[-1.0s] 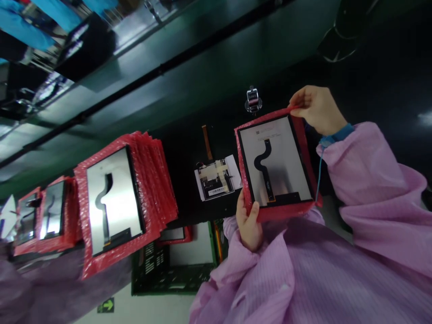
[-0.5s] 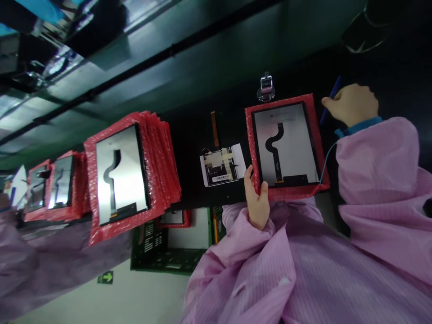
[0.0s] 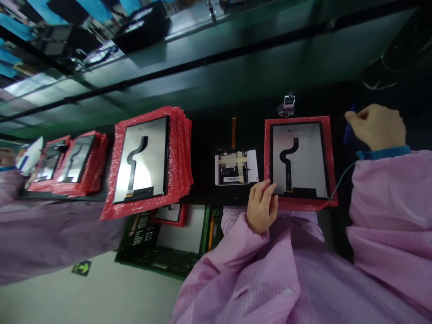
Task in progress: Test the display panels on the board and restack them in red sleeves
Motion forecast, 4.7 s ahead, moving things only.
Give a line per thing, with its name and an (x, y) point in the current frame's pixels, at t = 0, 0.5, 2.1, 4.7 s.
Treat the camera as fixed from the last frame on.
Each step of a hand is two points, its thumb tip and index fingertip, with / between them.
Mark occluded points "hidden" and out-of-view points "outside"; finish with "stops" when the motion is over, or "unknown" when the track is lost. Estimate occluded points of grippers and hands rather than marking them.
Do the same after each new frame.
left hand: (274, 195)/(276, 184) (274, 195)/(276, 185) (287, 221)/(282, 229) (281, 192)/(281, 179)
right hand: (346, 116)/(354, 119) (293, 116)/(289, 93) unknown

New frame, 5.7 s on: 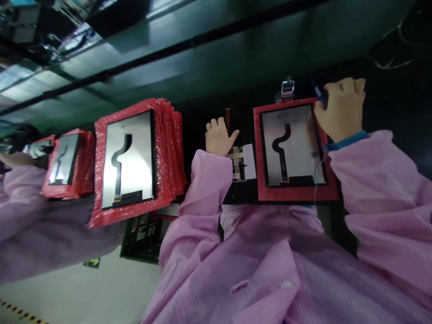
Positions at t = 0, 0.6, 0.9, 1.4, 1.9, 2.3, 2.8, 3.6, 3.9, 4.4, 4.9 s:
blue pen: (319, 94) (326, 98) stops
orange ribbon cable: (227, 119) (226, 115) (220, 114) (238, 126) (251, 144) (251, 145) (252, 144) (255, 145) (254, 145) (253, 145) (238, 144)
left hand: (234, 132)/(227, 122) (228, 116)/(224, 109) (223, 110)/(224, 114) (243, 125)/(244, 132) (253, 144)/(252, 150) (254, 144)/(252, 152) (254, 145)/(253, 150) (259, 146)/(257, 148) (258, 146)/(256, 148) (259, 147)/(257, 148) (240, 175)/(239, 165)
right hand: (310, 101)/(312, 94) (273, 150)/(277, 120) (273, 147)/(272, 123) (269, 139)/(260, 151) (259, 148)/(260, 155) (259, 149)/(259, 155) (259, 149)/(260, 156) (259, 150)/(264, 157) (260, 150)/(264, 156) (259, 151)/(260, 156) (270, 133)/(263, 132)

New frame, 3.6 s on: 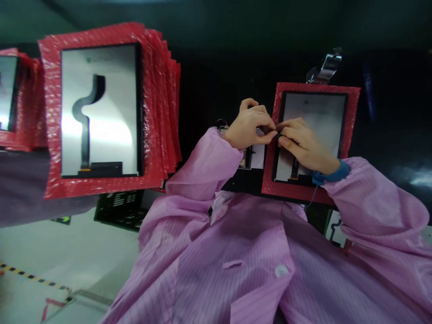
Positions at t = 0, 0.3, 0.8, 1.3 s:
orange ribbon cable: (272, 131) (270, 131) (269, 131) (255, 126)
left hand: (276, 134)/(272, 135) (274, 133)/(271, 135) (274, 134)/(271, 135) (247, 162)/(246, 150)
right hand: (278, 139)/(278, 147) (278, 139)/(278, 146) (277, 139)/(274, 145) (302, 121)/(288, 118)

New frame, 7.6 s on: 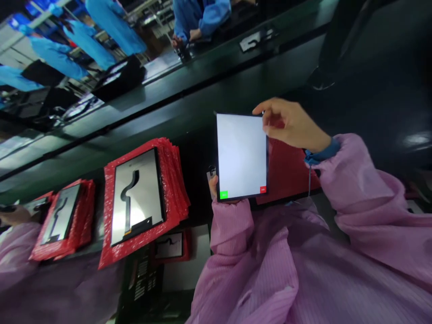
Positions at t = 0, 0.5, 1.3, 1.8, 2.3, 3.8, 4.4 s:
display panel with black flex cable: (242, 156) (243, 161) (244, 153) (252, 153) (263, 152) (277, 154) (277, 148)
clear protective film: (260, 144) (260, 159) (299, 148) (259, 156) (265, 147) hidden hidden
right hand: (262, 130)/(253, 116) (280, 133)/(281, 135) (279, 121)/(286, 124) (266, 126)/(269, 114) (270, 124)/(260, 106) (279, 133)/(277, 117) (286, 134)/(286, 110)

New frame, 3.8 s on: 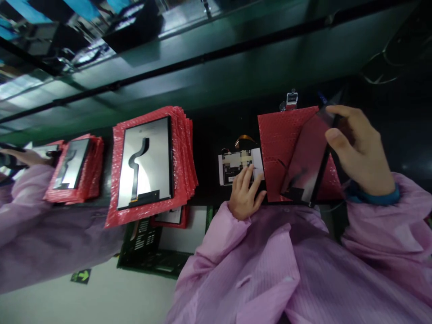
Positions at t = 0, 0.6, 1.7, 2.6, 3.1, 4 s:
display panel with black flex cable: (311, 155) (306, 145) (293, 151) stops
orange ribbon cable: (244, 140) (244, 140) (254, 145) (258, 150) (258, 150) (236, 126)
left hand: (263, 189)/(263, 173) (270, 196)/(269, 181) (256, 143)/(254, 146) (258, 149)/(257, 156) (257, 149)/(257, 156) (262, 155)/(240, 131)
right hand: (325, 130)/(323, 109) (323, 132)/(331, 103) (265, 149)/(268, 149) (263, 154)/(263, 155) (261, 153)/(263, 156) (307, 108)/(305, 103)

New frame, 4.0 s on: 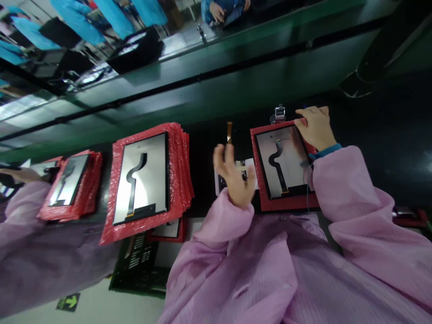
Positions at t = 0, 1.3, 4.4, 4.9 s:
display panel with black flex cable: (283, 161) (156, 162) hidden hidden
red bubble-wrap sleeve: (286, 166) (158, 166) hidden hidden
left hand: (253, 166)/(231, 145) (131, 193)/(130, 184) unknown
right hand: (294, 120)/(292, 115) (279, 120)/(288, 96) (233, 179)/(234, 180) (252, 153)/(253, 155)

